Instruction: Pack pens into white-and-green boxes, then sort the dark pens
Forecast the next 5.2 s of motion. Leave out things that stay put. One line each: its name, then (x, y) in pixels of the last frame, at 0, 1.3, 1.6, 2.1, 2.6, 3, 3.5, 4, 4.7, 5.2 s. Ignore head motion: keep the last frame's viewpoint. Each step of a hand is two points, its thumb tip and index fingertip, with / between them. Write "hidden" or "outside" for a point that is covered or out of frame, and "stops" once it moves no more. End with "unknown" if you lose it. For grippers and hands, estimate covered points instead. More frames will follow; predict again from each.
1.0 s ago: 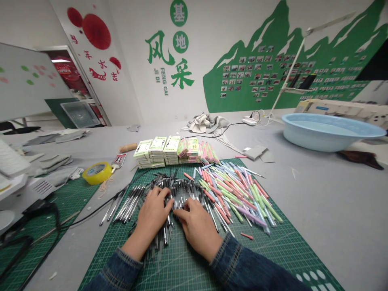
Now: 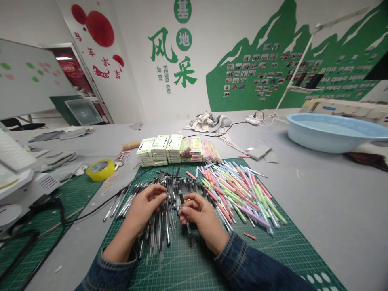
clear pen with black grip: (185, 212) (177, 205) (180, 206) (179, 208) (184, 204) (184, 204) (183, 204) (183, 205) stops
thin pen refill: (159, 195) (157, 192) (159, 193) (170, 198) hidden hidden hidden hidden hidden hidden
left hand: (166, 195)/(166, 192) (146, 184)/(146, 183) (144, 184)/(144, 183) (166, 194)/(167, 192) (136, 224)/(137, 226) (134, 234)/(140, 234) (167, 188)/(167, 184) (176, 194)/(176, 192) (177, 199)/(180, 197) (177, 200)/(182, 199)
right hand: (182, 209)/(185, 201) (184, 211)/(179, 204) (183, 212)/(177, 205) (181, 212)/(176, 207) (185, 207)/(181, 202) (185, 207)/(181, 202) (185, 208)/(180, 203) (184, 209)/(180, 205) (179, 214)/(184, 209) (182, 206)/(177, 217)

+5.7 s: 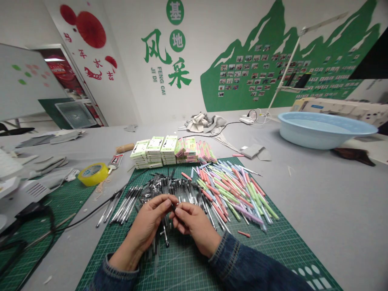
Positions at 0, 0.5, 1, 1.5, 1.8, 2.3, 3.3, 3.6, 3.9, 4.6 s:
clear pen with black grip: (175, 207) (175, 206) (172, 201) (114, 207) hidden hidden hidden hidden hidden hidden
clear pen with black grip: hidden hidden hidden hidden hidden (189, 203) (181, 201) (178, 205) (175, 205) (172, 205)
thin pen refill: hidden hidden hidden hidden hidden hidden (134, 192) (137, 188) (141, 190) (153, 193)
left hand: (172, 201)/(176, 200) (172, 201)/(176, 199) (174, 200)/(177, 194) (125, 198)/(124, 196) (128, 197)/(127, 195) (147, 203)/(146, 206) (134, 187)/(133, 187) (125, 186)/(124, 185) (126, 186)/(126, 185) (147, 190)/(148, 188)
right hand: (175, 208)/(172, 217) (177, 207)/(172, 218) (174, 208)/(172, 214) (180, 207)/(177, 208) (181, 205)/(178, 206) (191, 207)/(186, 201) (187, 204)/(180, 203) (185, 208)/(178, 208) stops

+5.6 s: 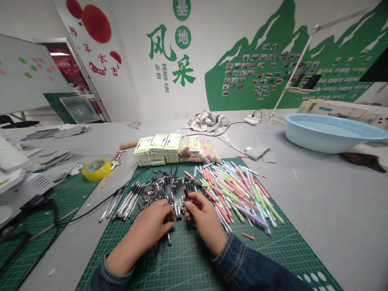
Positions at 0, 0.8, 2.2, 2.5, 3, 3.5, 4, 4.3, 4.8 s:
clear pen with black grip: (189, 200) (181, 205) (177, 209) (177, 210) (176, 207) (142, 204) (118, 202) hidden hidden
left hand: (171, 223)/(171, 222) (162, 194)/(164, 190) (168, 205)/(172, 205) (168, 205)/(173, 207) (173, 206)/(176, 200) unknown
right hand: (185, 202)/(185, 199) (183, 209)/(178, 204) (178, 213)/(179, 217) (176, 216)/(179, 215) (178, 209)/(177, 217) (184, 202)/(182, 203) (186, 204)/(183, 204) (189, 202)/(186, 201) (197, 203)/(192, 198)

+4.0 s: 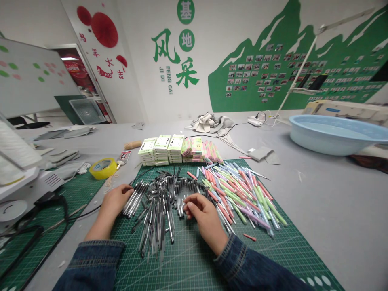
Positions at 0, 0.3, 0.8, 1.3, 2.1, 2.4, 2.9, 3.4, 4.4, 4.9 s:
clear pen with black grip: hidden hidden hidden (199, 195) (185, 207) (180, 204) (181, 206) (181, 206) (192, 197) (187, 202)
thin pen refill: hidden hidden hidden hidden (147, 184) (152, 188) (163, 193) hidden hidden hidden
left hand: (133, 189)/(133, 190) (133, 189)/(133, 189) (153, 203)/(148, 208) (154, 205)/(149, 209) (139, 181)/(139, 180) (142, 181)/(142, 180) (158, 188)/(159, 187) (174, 199)/(176, 195) (150, 200)/(152, 199) (159, 188)/(162, 185)
right hand: (188, 203)/(185, 203) (192, 202)/(188, 200) (199, 203)/(194, 198) (203, 200)/(198, 197) (189, 211)/(181, 209) (190, 211)/(181, 209) (188, 213)/(181, 209) (180, 213)/(178, 207) (191, 199)/(190, 198) (185, 206)/(183, 204)

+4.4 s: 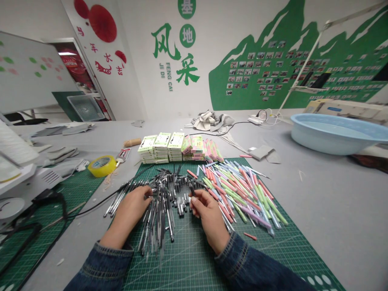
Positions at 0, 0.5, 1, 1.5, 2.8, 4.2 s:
clear pen with black grip: (193, 196) (188, 201) (183, 203) (181, 203) (180, 205) (127, 195)
left hand: (150, 198)/(152, 197) (160, 186)/(162, 184) (174, 194)/(176, 190) (175, 196)/(178, 194) (177, 199)/(180, 198) (134, 184)/(133, 184)
right hand: (191, 198)/(191, 197) (186, 205)/(184, 203) (185, 209)/(181, 205) (182, 207)/(181, 209) (181, 209)/(182, 213) (201, 194)/(198, 192)

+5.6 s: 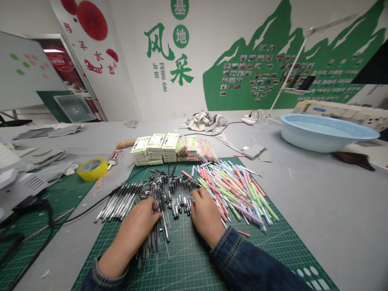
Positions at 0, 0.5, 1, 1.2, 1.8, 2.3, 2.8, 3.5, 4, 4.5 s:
clear pen with black grip: hidden (193, 194) (194, 194) (183, 199) (175, 204) (174, 204) (177, 202) (181, 198) stops
left hand: (158, 214)/(156, 211) (159, 206)/(157, 211) (161, 201)/(154, 210) (150, 188)/(149, 194) (132, 182)/(134, 182) (143, 184)/(143, 183) (153, 190)/(156, 187) (138, 205)/(139, 206) (157, 224)/(159, 223) (158, 224)/(161, 223)
right hand: (196, 202)/(191, 200) (197, 203)/(191, 198) (198, 198)/(194, 190) (186, 202)/(183, 196) (182, 212)/(175, 206) (182, 213)/(175, 208) (179, 208)/(176, 206) (183, 202)/(180, 203) stops

